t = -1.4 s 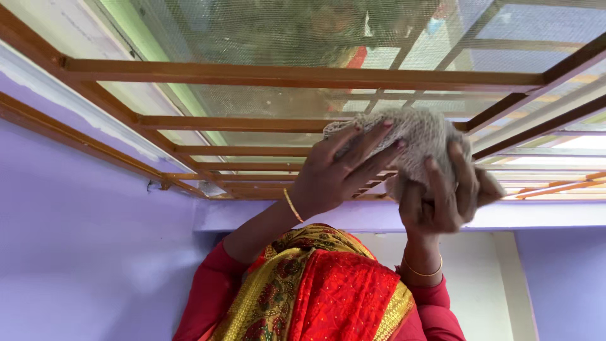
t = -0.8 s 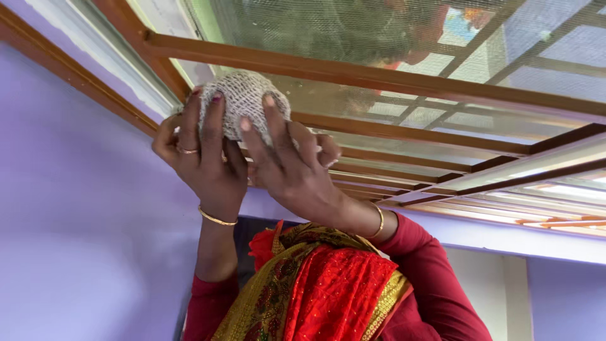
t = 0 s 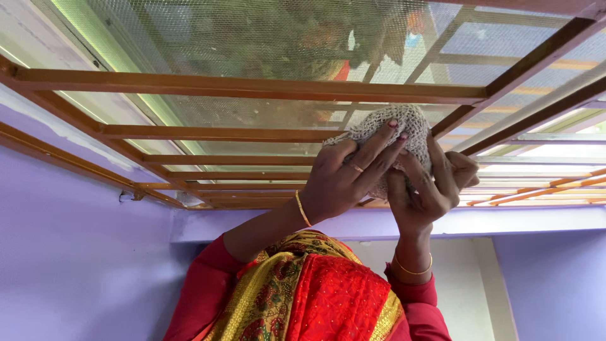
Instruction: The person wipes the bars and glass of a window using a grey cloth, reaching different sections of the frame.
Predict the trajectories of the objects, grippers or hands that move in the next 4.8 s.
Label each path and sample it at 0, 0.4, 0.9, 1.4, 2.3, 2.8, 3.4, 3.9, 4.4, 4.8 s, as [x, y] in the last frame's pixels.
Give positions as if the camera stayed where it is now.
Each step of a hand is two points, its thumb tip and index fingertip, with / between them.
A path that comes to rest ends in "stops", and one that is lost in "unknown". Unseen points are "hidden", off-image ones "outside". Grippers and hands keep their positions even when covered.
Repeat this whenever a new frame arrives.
grey knitted cloth: [390, 140] [407, 88] [171, 84] [320, 95] [329, 164] [293, 157] [255, 179] [160, 171] [98, 139] [177, 187]
left hand: [379, 160]/[401, 139] [364, 119]/[387, 99] [143, 109]/[120, 77] [291, 127]/[308, 107] [321, 191]/[330, 182] [273, 181]/[273, 172] [231, 198]/[237, 187] [149, 191]/[147, 173] [99, 169]/[52, 155] [166, 200]/[162, 181]
right hand: [400, 169]/[401, 157] [408, 130]/[402, 103] [189, 128]/[152, 100] [330, 129]/[321, 121] [331, 179]/[354, 165] [303, 178]/[309, 164] [264, 191]/[269, 181] [188, 198]/[169, 177] [138, 168]/[87, 159] [192, 211]/[160, 198]

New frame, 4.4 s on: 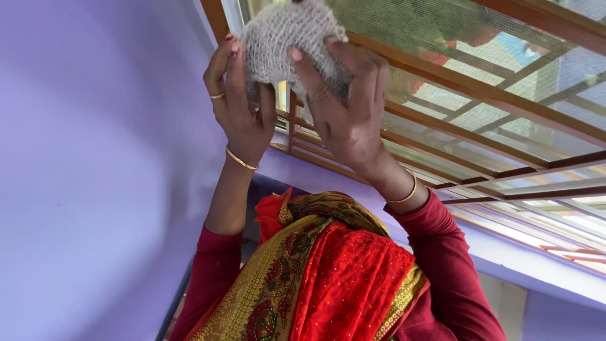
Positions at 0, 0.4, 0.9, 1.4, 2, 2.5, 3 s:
grey knitted cloth: [289, 45] [302, 122] [310, 70] [321, 95] [376, 38] [446, 33] outside
left hand: [259, 80]/[243, 50] [283, 131]/[289, 112] [296, 98]/[297, 88] [308, 125]/[308, 113] [387, 98]/[360, 46] [446, 68]/[455, 37] outside
right hand: [310, 87]/[294, 61] [310, 150]/[292, 127] [311, 118]/[305, 98] [324, 137]/[317, 119] [367, 94]/[359, 70] [448, 85]/[476, 47] [543, 9]/outside

